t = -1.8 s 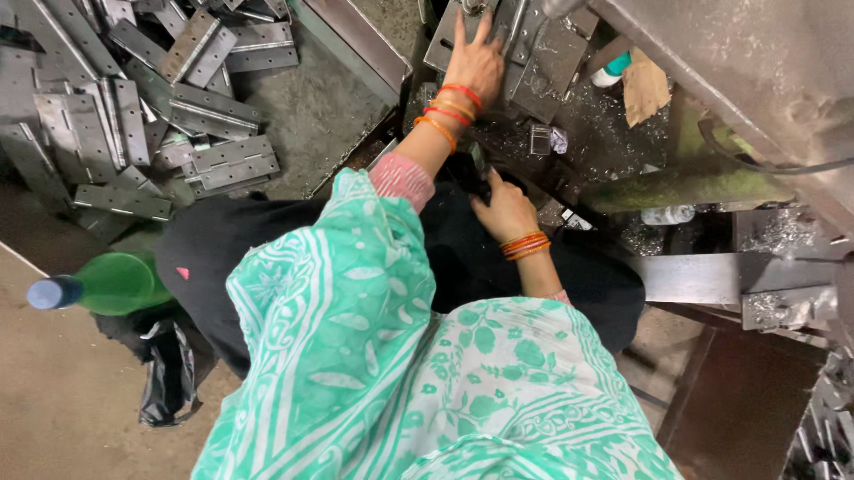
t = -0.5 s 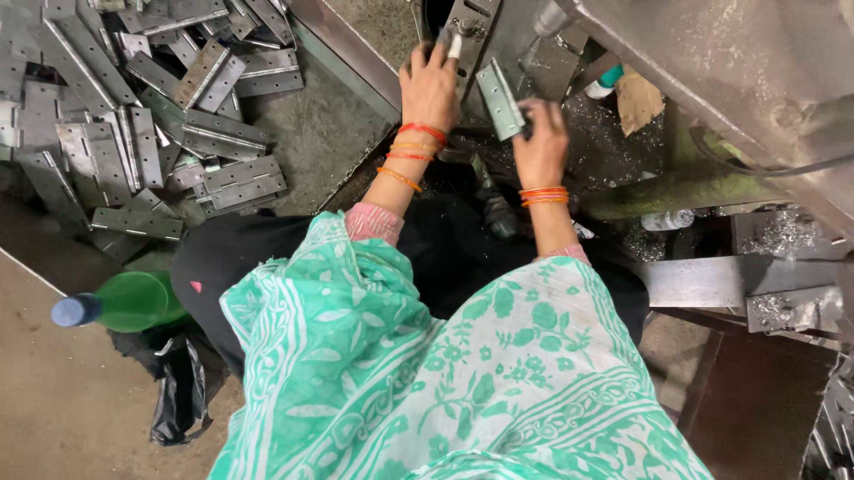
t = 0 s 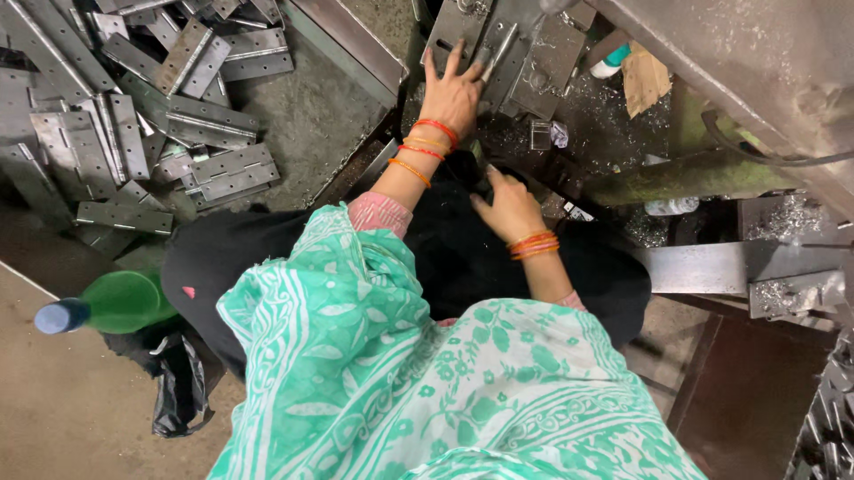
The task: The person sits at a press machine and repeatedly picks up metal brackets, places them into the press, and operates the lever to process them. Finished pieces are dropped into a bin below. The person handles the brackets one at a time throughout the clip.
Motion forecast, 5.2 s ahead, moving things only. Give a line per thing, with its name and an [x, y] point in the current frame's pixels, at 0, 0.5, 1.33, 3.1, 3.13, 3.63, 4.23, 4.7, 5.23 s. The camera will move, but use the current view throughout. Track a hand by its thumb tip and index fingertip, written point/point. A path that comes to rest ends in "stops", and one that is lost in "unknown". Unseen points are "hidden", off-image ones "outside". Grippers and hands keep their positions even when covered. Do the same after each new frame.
press lever with black grip: [482, 167] [483, 160] [481, 170] [479, 177] [482, 174] [491, 151] stops
steel hinge bracket: [499, 56] [502, 49] [508, 37] [500, 24] [503, 23] hidden hidden [522, 13] [522, 13]
steel hinge bracket: [231, 169] [231, 169] [231, 169] [231, 169] [231, 169] [231, 169] [237, 158] [325, 99] [338, 94]
left hand: [469, 101]/[484, 72] [476, 94]/[483, 75] [494, 72]/[492, 60] [496, 51]/[491, 44] [484, 52]/[481, 41] [261, 114]/[226, 133] [266, 140]/[238, 151] [364, 118]/[341, 103] [347, 114]/[312, 84]
right hand: [477, 196]/[491, 162] [478, 195]/[492, 166] [478, 209]/[487, 183] [472, 212]/[480, 188] [476, 209]/[484, 186] [491, 187]/[494, 168] stops

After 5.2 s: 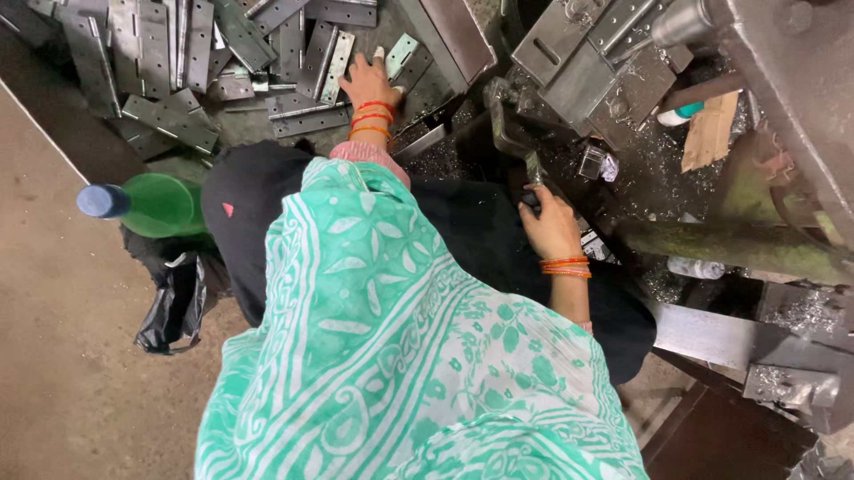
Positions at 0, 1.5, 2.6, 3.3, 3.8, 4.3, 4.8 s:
press lever with black grip: [532, 168] [509, 170] [501, 192] [504, 188] [503, 196] [517, 173] [522, 171]
steel hinge bracket: [403, 65] [551, 78] [576, 66] [585, 55] [592, 51] [576, 63] [565, 93]
left hand: [404, 88]/[379, 49] [517, 137]/[541, 107] [547, 90]/[547, 78] [558, 86]/[569, 62] [576, 65]/[579, 51] [549, 109]/[553, 78] [539, 118]/[541, 106]
right hand: [522, 205]/[529, 187] [491, 214]/[506, 189] [478, 224]/[493, 204] [488, 223]/[499, 205] [484, 227]/[492, 212] [507, 204]/[518, 188] [521, 193]/[537, 173]

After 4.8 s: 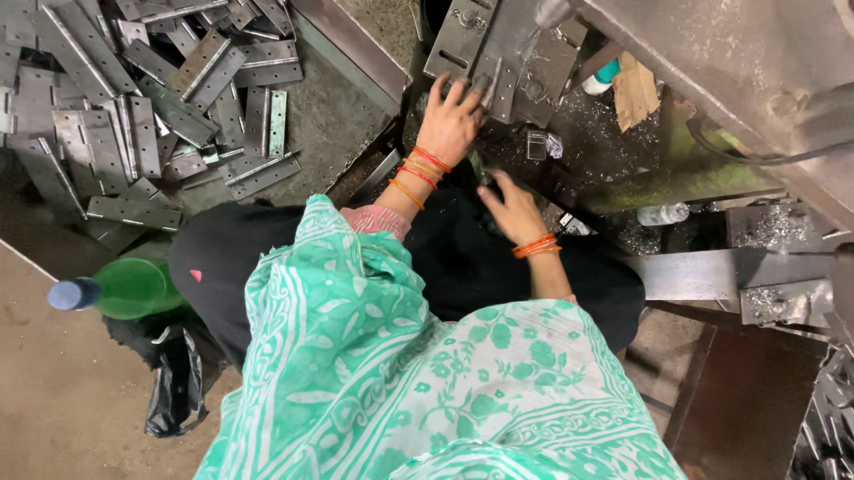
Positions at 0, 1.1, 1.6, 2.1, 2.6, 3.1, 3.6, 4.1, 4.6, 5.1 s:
press lever with black grip: [479, 168] [481, 183] [478, 180] [477, 188] [482, 172] [483, 180] [477, 195] [477, 196] [482, 169] [478, 192]
steel hinge bracket: [495, 88] [497, 68] [503, 57] [500, 63] [502, 62] [502, 62] [507, 59] [516, 47] [514, 41] [515, 35]
left hand: [479, 116]/[478, 105] [483, 115]/[482, 90] [485, 100]/[489, 79] [482, 107]/[487, 85] [490, 106]/[488, 91] [492, 98]/[492, 81] [491, 85]/[491, 78] [503, 73]/[505, 67] [503, 63]/[502, 60] unknown
right hand: [484, 188]/[494, 166] [486, 167]/[494, 144] [470, 218]/[476, 194] [469, 219]/[476, 200] [481, 210]/[488, 188] [478, 213]/[484, 193] [468, 227]/[475, 209] [470, 222]/[479, 206] [484, 205]/[489, 188] [469, 224]/[476, 206]

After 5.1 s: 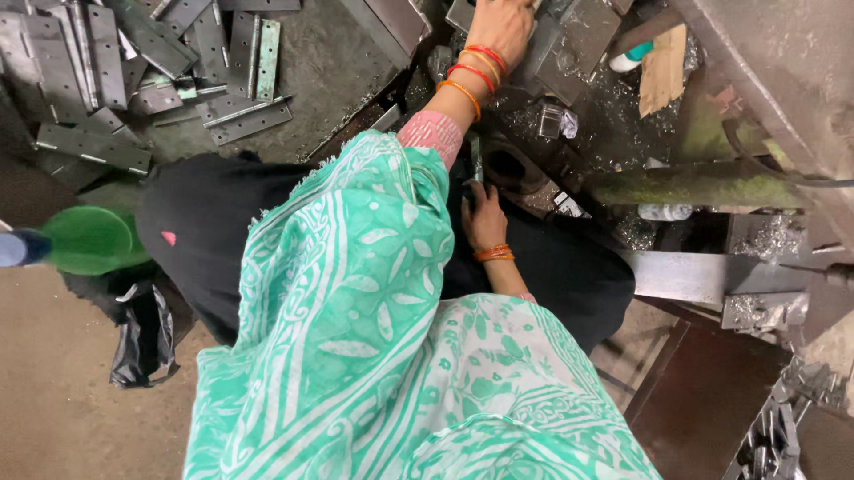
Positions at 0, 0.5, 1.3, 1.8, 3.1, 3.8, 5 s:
press lever with black grip: [478, 165] [498, 133] [492, 137] [486, 139] [475, 139] [480, 142] [483, 145]
steel hinge bracket: [255, 56] [236, 58] [355, 60] [351, 60] [480, 40] [524, 20] [529, 17]
right hand: [465, 198]/[474, 180] [497, 169]/[499, 152] [491, 174]/[494, 157] [483, 174]/[486, 159] [471, 178]/[475, 162] [476, 181]/[484, 159] [479, 184]/[490, 166]

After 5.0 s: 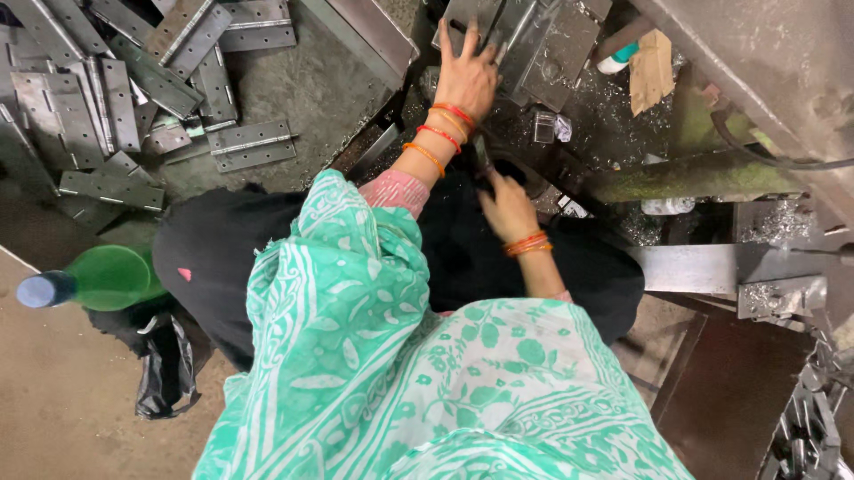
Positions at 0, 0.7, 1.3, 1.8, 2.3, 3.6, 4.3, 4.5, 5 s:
press lever with black grip: [482, 155] [479, 169] [476, 174] [476, 175] [485, 154] [486, 147] [491, 160] [491, 160] [487, 145]
steel hinge bracket: [515, 29] [518, 22] [523, 24] [529, 17] hidden [493, 62] [503, 76] [487, 67] [501, 40]
left hand: [495, 72]/[493, 51] [500, 59]/[501, 41] [509, 54]/[507, 41] [511, 42]/[512, 30] [470, 4]/outside [475, 89]/[484, 59] [431, 50]/[439, 12] [454, 97]/[460, 51] [474, 88]/[492, 62]
right hand: [481, 193]/[491, 174] [472, 200]/[479, 182] [467, 208]/[473, 192] [467, 212]/[473, 194] [483, 189]/[489, 172] [489, 158]/[499, 145] [518, 104]/[530, 97] [479, 117]/[483, 97] [467, 195]/[483, 160]

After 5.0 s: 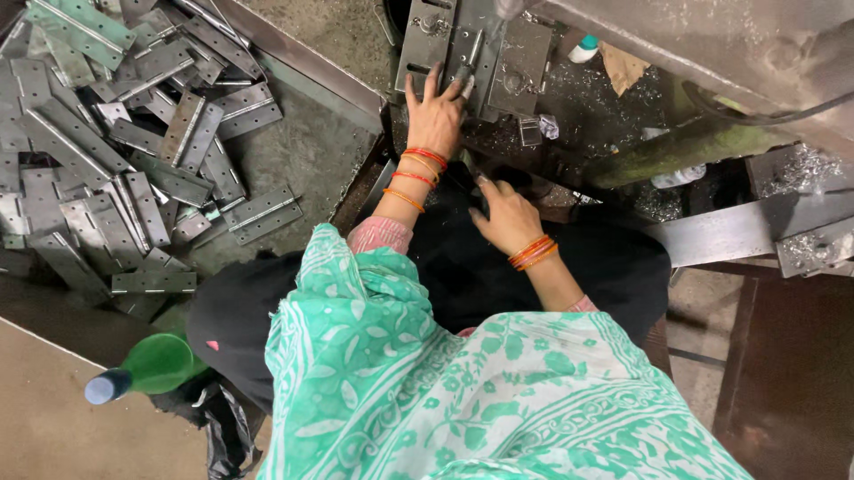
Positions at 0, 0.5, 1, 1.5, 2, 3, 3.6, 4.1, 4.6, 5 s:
press lever with black grip: [471, 167] [470, 193] [472, 197] [476, 173] [475, 184] [479, 168] stops
steel hinge bracket: [470, 61] [472, 64] [477, 41] [487, 32] [482, 41] hidden [476, 21] [476, 21] [476, 21] hidden
steel hinge bracket: [263, 216] [263, 216] [263, 216] [263, 216] [263, 216] hidden [243, 216] [332, 173] [323, 170] [316, 153]
left hand: [457, 110]/[469, 82] [462, 107]/[461, 87] [473, 82]/[469, 75] [482, 67]/[480, 56] [480, 79]/[475, 72] [311, 145]/[312, 140] [279, 171]/[287, 150] [314, 163]/[309, 131] [304, 187]/[291, 139] [300, 143]/[281, 95]
right hand: [471, 213]/[480, 176] [468, 237]/[473, 211] [472, 232]/[476, 206] [487, 211]/[493, 185] [481, 220]/[486, 196] [494, 200]/[495, 181] [475, 211]/[476, 192] [467, 212]/[469, 195] [462, 209]/[466, 192] [476, 210]/[477, 192]

